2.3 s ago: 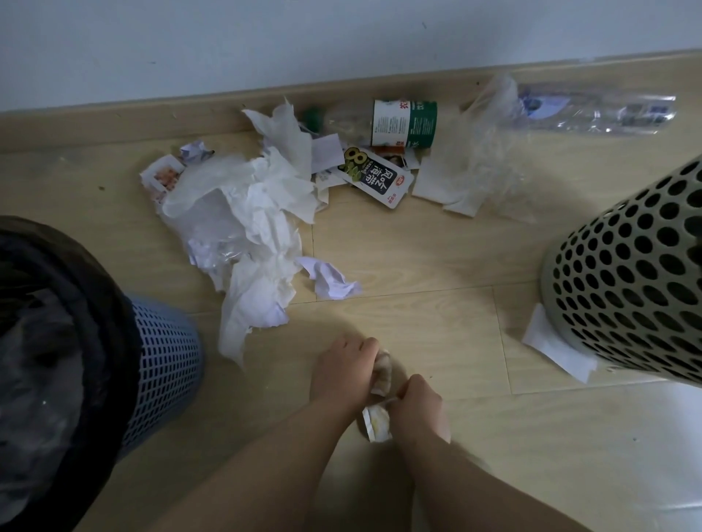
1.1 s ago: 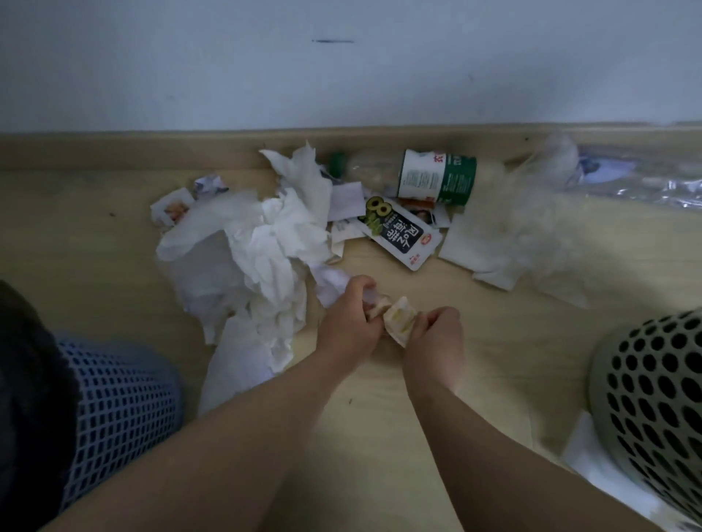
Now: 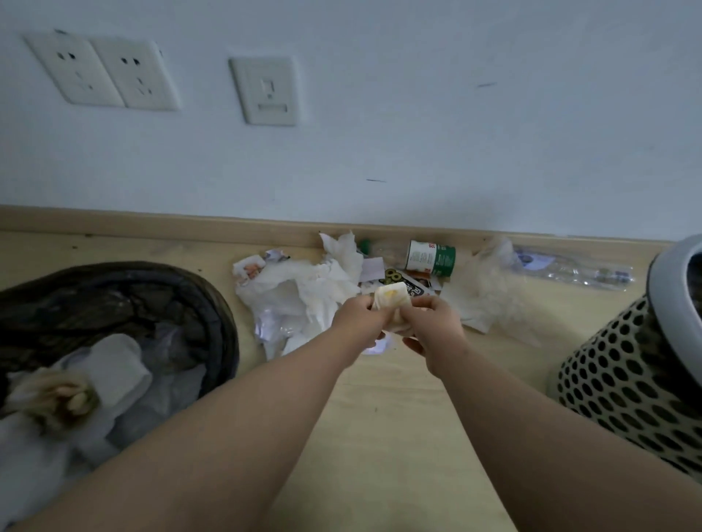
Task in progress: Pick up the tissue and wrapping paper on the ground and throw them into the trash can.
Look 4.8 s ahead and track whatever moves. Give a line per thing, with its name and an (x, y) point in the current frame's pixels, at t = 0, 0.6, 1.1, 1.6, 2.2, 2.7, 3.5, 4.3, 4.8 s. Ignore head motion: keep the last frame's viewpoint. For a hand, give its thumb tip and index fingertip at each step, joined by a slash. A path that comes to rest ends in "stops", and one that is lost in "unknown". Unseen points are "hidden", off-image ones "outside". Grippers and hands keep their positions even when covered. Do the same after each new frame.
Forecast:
yellow-stained plastic food wrapper: (391, 299) (230, 256) hidden hidden hidden hidden hidden hidden hidden
white tissue sheet: (274, 280) (274, 280) (274, 280) (274, 280) (274, 280) (374, 336) (399, 352) (422, 336) (477, 367)
clear plastic bag: (279, 318) hidden hidden hidden hidden (324, 357) (375, 419) stops
crumpled white tissue: (324, 294) (324, 294) (324, 294) (324, 294) (324, 294) (395, 394) (439, 448) stops
flat torn white tissue: (342, 252) (342, 252) (342, 252) (342, 252) (342, 252) (403, 294) (449, 327) stops
left hand: (394, 304)/(392, 306) (218, 260)/(224, 263) (128, 320)/(111, 289) (299, 252)/(309, 258) (325, 309)/(320, 265) (369, 398)/(378, 392) (373, 361)/(375, 364) (404, 319)/(403, 320) (401, 414)/(418, 403)
right hand: (402, 307)/(404, 304) (252, 258)/(246, 256) (234, 317)/(240, 289) (303, 308)/(309, 286) (412, 365)/(414, 345) (427, 378)/(427, 366) (454, 383)/(454, 372) (433, 325)/(438, 310) (530, 356)/(509, 343)

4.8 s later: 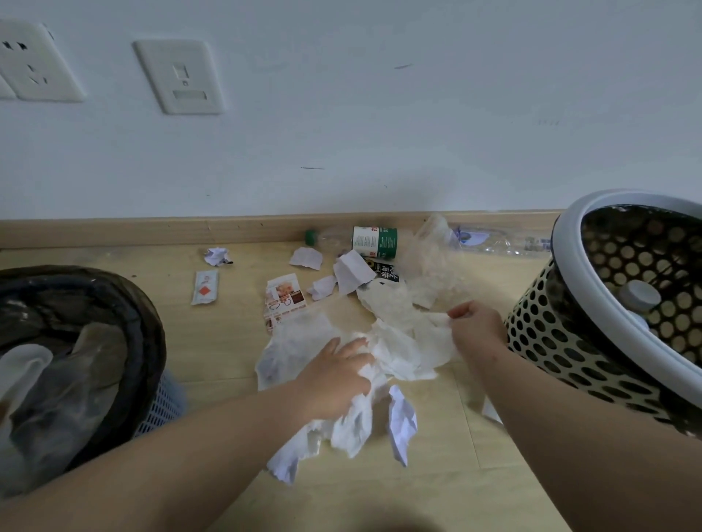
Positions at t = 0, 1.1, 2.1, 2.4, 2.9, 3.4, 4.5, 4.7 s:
white tissue sheet: (422, 340) (379, 337) (401, 396) (395, 398) (352, 365) (348, 326) (49, 296) (98, 357)
round crumpled paper scrap: (284, 467) (284, 467) (284, 467) (292, 436) (338, 480) stops
left hand: (352, 394)/(369, 382) (367, 318)/(360, 313) (296, 444)/(325, 399) (293, 405)/(301, 404) (344, 321)/(336, 323) (361, 328)/(365, 317) (68, 326)/(47, 280) (128, 369)/(120, 344)
right hand: (465, 322)/(447, 312) (408, 311)/(418, 316) (410, 353)/(393, 367) (405, 355)/(386, 368) (400, 342)/(381, 348) (354, 304)/(344, 312) (148, 319)/(135, 316) (170, 333)/(159, 340)

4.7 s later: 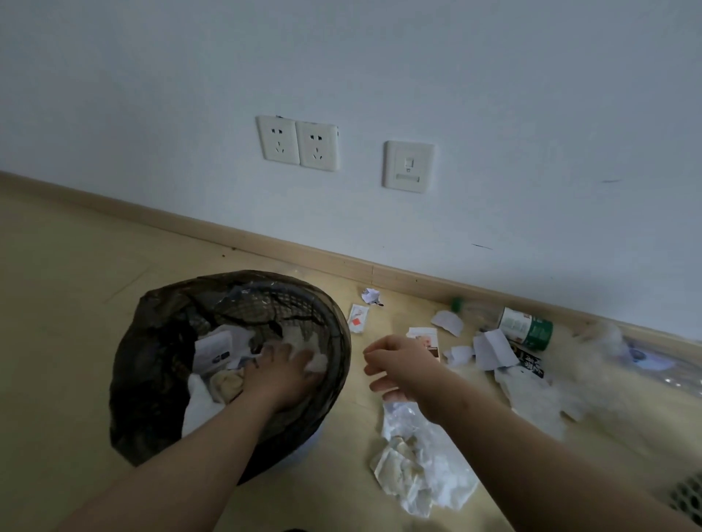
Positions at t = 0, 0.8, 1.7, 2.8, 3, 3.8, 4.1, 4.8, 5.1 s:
clear plastic bag: (430, 450) (430, 450) (517, 397) (405, 463) (414, 445) (491, 278) (533, 294) (500, 303) (485, 317)
flat torn white tissue: (533, 398) (533, 398) (533, 398) (533, 398) (533, 398) (563, 386) hidden hidden hidden
left hand: (314, 367)/(308, 346) (460, 361)/(458, 361) (460, 337)/(485, 341) (399, 387)/(407, 391) (406, 377)/(412, 377) (434, 251)/(443, 260) (484, 271)/(493, 274) (465, 277)/(481, 279) (435, 299)/(436, 288)
right hand: (367, 355)/(361, 357) (492, 399)/(485, 404) (534, 429)/(523, 428) (472, 458)/(479, 449) (497, 434)/(498, 416) (595, 331)/(603, 343) (515, 291)/(533, 299) (542, 316)/(523, 337) (530, 299)/(505, 317)

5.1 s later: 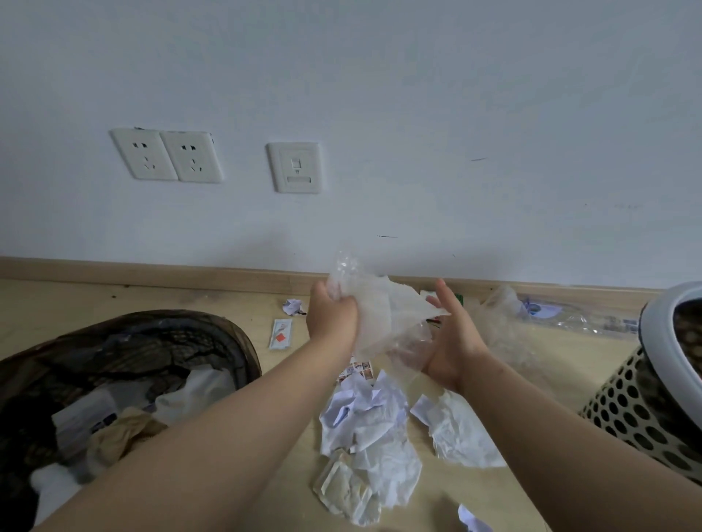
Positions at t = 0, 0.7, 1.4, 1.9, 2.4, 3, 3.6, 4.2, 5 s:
clear plastic bag: (382, 313) (363, 334) (215, 416) (200, 427) stops
yellow-stained plastic food tray: (344, 488) (344, 488) (344, 488) (344, 488) (344, 488) (345, 510) outside (379, 444) (361, 500)
wrinkled white tissue: (393, 466) (393, 466) (393, 466) (393, 466) (393, 466) (393, 466) (384, 469) (437, 472) (462, 446)
left hand: (343, 301)/(342, 289) (371, 318)/(359, 304) (223, 398)/(225, 390) (222, 369)/(220, 363) (339, 333)/(353, 334) (362, 498)/(368, 495) (337, 507)/(357, 477) (377, 433)/(379, 439) (375, 484)/(367, 469)
right hand: (427, 282)/(409, 305) (381, 321)/(379, 305) (239, 369)/(241, 355) (268, 370)/(267, 370) (361, 357)/(356, 361) (467, 506)/(466, 508) outside/(351, 497) (428, 454)/(424, 431) (406, 475)/(418, 472)

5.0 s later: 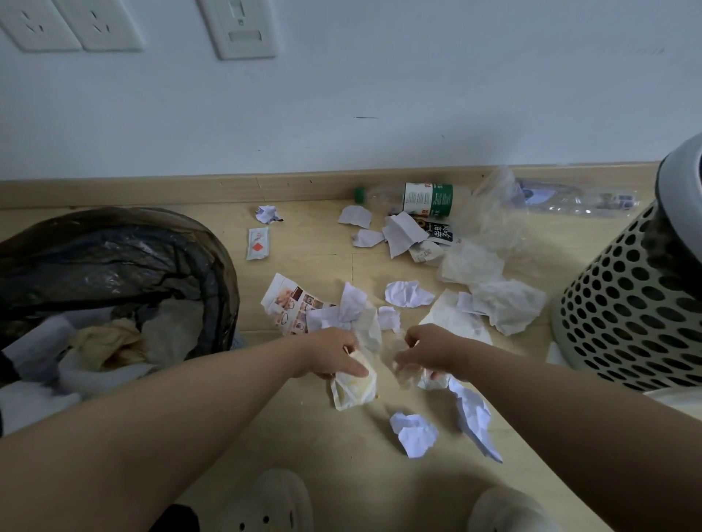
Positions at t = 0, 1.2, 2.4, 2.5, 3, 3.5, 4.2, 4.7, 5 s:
yellow-stained plastic food tray: (354, 384) (335, 389) (345, 413) (347, 413) (373, 332) (298, 222) (224, 282) (177, 320) (177, 320)
left hand: (367, 369)/(359, 358) (321, 305)/(320, 300) (324, 386)/(331, 382) (329, 388)/(335, 392) (381, 328)/(368, 312) (303, 230)/(297, 226) (217, 257)/(213, 235) (372, 270)/(375, 279) (352, 309)/(364, 289)
right hand: (397, 359)/(409, 355) (410, 371)/(416, 368) (405, 375)/(411, 373) (406, 372)/(411, 372) (392, 325)/(384, 318) (320, 229)/(307, 223) (280, 277)/(275, 286) (425, 316)/(425, 321) (449, 333)/(442, 317)

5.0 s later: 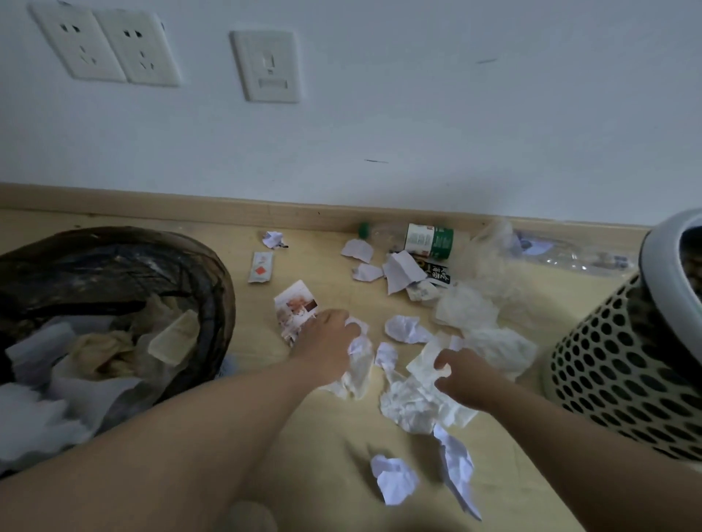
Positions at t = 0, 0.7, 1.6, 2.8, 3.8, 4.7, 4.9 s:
long crumpled paper scrap: (457, 467) (457, 467) hidden (407, 468) (407, 459) (407, 370) (395, 389)
round crumpled paper scrap: (394, 478) (394, 478) (372, 485) hidden hidden hidden hidden
wrinkled white tissue: (422, 395) (422, 395) (422, 395) (422, 395) (415, 389) (426, 456) (426, 456)
crumpled pale purple paper: (358, 342) (341, 371) (330, 376) (334, 354) (340, 349) (335, 349) (336, 361)
small thin white tissue: (353, 376) (332, 429) stops
left hand: (345, 343)/(359, 324) (340, 393)/(341, 365) (322, 336)/(316, 337) (320, 387)/(315, 395) (322, 341)/(327, 340) (313, 385)/(343, 351) (317, 391)/(337, 368)
right hand: (437, 377)/(432, 360) (420, 426)/(418, 392) (369, 496)/(365, 456) (401, 448)/(399, 446) (399, 453)/(403, 446) (417, 371)/(401, 353) (405, 392)/(386, 376)

